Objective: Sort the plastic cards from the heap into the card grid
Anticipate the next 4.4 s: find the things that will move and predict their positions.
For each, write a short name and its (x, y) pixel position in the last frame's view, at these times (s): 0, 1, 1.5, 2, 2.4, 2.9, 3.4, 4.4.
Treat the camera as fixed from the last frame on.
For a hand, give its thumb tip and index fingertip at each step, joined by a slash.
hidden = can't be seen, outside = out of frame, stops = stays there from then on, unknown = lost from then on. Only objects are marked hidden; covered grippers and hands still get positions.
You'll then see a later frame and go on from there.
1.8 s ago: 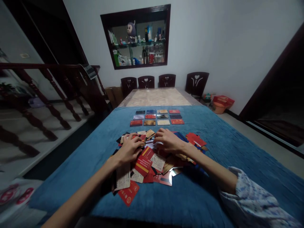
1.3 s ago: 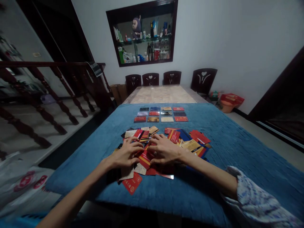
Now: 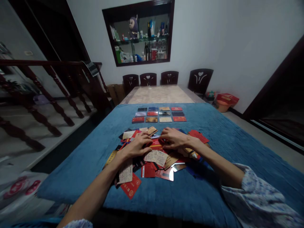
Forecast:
red card with yellow stripe: (156, 144) (153, 137) (153, 135) (153, 133) (153, 133) (153, 132) (152, 131) (150, 115)
left hand: (152, 149)/(154, 146) (146, 138)/(152, 136) (145, 136)/(149, 134) (144, 135)/(148, 130) (144, 135)/(149, 130) (146, 139)/(149, 126) (144, 137)/(149, 128) (143, 120)/(148, 117)
right hand: (163, 147)/(162, 144) (161, 135)/(160, 137) (162, 135)/(158, 133) (160, 137)/(154, 129) (161, 136)/(155, 128) (161, 135)/(154, 127) (159, 135)/(154, 127) (155, 120)/(156, 116)

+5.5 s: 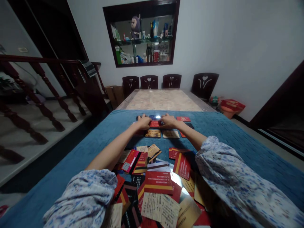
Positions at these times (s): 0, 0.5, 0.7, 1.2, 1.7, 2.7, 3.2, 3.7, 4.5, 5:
red card with gold lettering and QR code: (131, 161) (131, 161) (131, 161) (131, 161) (131, 161) (131, 161) (131, 158) (134, 159) (132, 159) (132, 154)
left hand: (147, 127)/(151, 125) (147, 127)/(149, 127) (146, 128)/(149, 127) (146, 128)/(150, 127) (144, 127)/(148, 125) (134, 147)/(137, 143) (134, 165)/(128, 164) (137, 169)/(135, 162) (128, 164)/(128, 167) (122, 155)/(128, 156)
right hand: (160, 128)/(161, 126) (160, 128)/(160, 126) (160, 128)/(160, 126) (160, 128)/(160, 127) (158, 126)/(158, 122) (145, 147)/(141, 142) (139, 162)/(132, 157) (141, 161)/(138, 156) (140, 156)/(137, 156) (140, 148)/(137, 150)

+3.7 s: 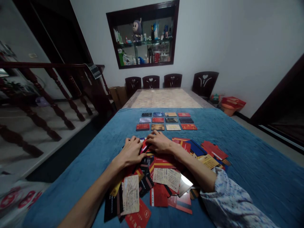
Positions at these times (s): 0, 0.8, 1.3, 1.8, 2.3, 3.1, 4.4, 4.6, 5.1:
red card with gold lettering and QR code: (144, 146) (142, 146) (142, 142) (142, 141) (143, 140) (143, 140) (166, 130) (174, 127) (186, 123)
left hand: (146, 154)/(144, 149) (139, 149)/(139, 152) (134, 143)/(139, 144) (135, 142)/(140, 138) (136, 142)/(140, 137) (137, 146)/(140, 137) (160, 136)/(162, 128) (168, 132)/(168, 127) (180, 128)/(179, 125)
right hand: (150, 148)/(146, 145) (148, 144)/(145, 144) (148, 138)/(146, 139) (151, 139)/(147, 135) (150, 143)/(145, 134) (150, 144)/(148, 136) (174, 135)/(173, 131) (182, 131)/(180, 128) (192, 128)/(191, 125)

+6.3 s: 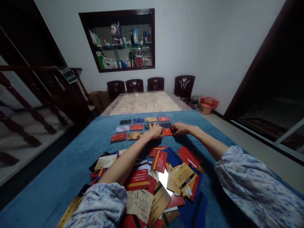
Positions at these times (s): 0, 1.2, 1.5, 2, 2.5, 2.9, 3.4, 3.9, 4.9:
left hand: (162, 137)/(162, 135) (157, 134)/(160, 131) (144, 133)/(147, 136) (124, 144)/(127, 146) (100, 162)/(104, 162) (101, 170)/(104, 166) (102, 171)/(106, 167) (100, 164)/(102, 171) (99, 162)/(105, 161)
right hand: (174, 135)/(172, 133) (176, 135)/(170, 130) (172, 127)/(170, 129) (149, 134)/(146, 136) (122, 153)/(120, 150) (114, 170)/(117, 163) (115, 170)/(116, 165) (116, 163)/(114, 161) (115, 154)/(113, 152)

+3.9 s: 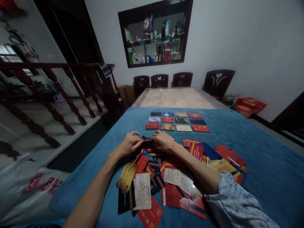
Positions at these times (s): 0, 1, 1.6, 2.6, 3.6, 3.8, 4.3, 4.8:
black card with cream back: (146, 141) (146, 138) (144, 137) (147, 135) (145, 138) (146, 137) (145, 138) (149, 135)
left hand: (142, 142)/(142, 147) (140, 140)/(144, 141) (144, 137)/(147, 134) (139, 136)/(140, 135) (138, 138)/(141, 134) (139, 140)/(142, 135) (140, 143)/(143, 133) (143, 140)/(146, 132)
right hand: (153, 144)/(150, 143) (152, 137)/(150, 135) (148, 136)/(147, 136) (155, 136)/(151, 136) (154, 138)/(150, 133) (155, 138)/(150, 133) (154, 142)/(150, 132) (157, 140)/(153, 131)

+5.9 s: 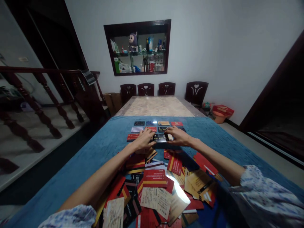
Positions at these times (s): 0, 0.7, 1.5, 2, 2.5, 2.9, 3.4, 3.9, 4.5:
black card with cream back: (160, 137) (166, 129) stops
left hand: (154, 143)/(156, 137) (160, 133)/(161, 129) (158, 132)/(160, 130) (158, 134)/(160, 130) (156, 129)/(159, 128) (150, 133)/(152, 134) (137, 144)/(141, 146) (130, 161)/(134, 161) (130, 169)/(135, 162)
right hand: (168, 143)/(165, 136) (172, 134)/(170, 129) (170, 132)/(169, 129) (171, 132)/(169, 129) (171, 132)/(169, 127) (169, 128)/(168, 130) (158, 138)/(156, 139) (143, 158)/(142, 155) (142, 169)/(143, 163)

